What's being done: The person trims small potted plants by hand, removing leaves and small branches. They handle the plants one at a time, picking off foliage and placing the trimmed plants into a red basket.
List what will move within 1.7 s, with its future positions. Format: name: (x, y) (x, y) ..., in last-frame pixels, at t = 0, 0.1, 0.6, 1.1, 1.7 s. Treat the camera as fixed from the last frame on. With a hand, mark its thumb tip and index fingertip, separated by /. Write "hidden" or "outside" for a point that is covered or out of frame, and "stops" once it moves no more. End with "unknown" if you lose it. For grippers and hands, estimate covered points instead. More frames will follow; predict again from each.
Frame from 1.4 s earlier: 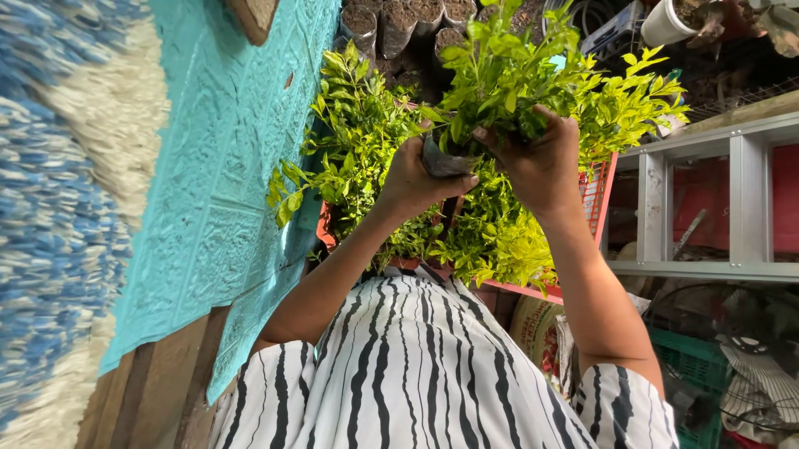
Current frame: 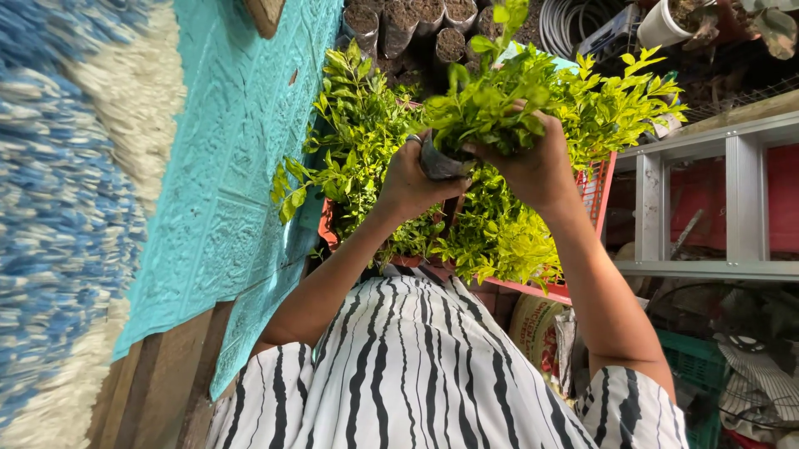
leafy green seedling in a black grow bag: (474, 115) (470, 112) (458, 121) (449, 120) (447, 107)
left hand: (467, 185)/(452, 140) (467, 184)/(452, 142) (463, 180)/(451, 147) (459, 174)/(440, 141) (455, 162)/(439, 136)
right hand: (467, 151)/(475, 138) (473, 145)/(502, 117) (462, 160)/(467, 151) (455, 159)/(453, 144) (443, 151)/(452, 117)

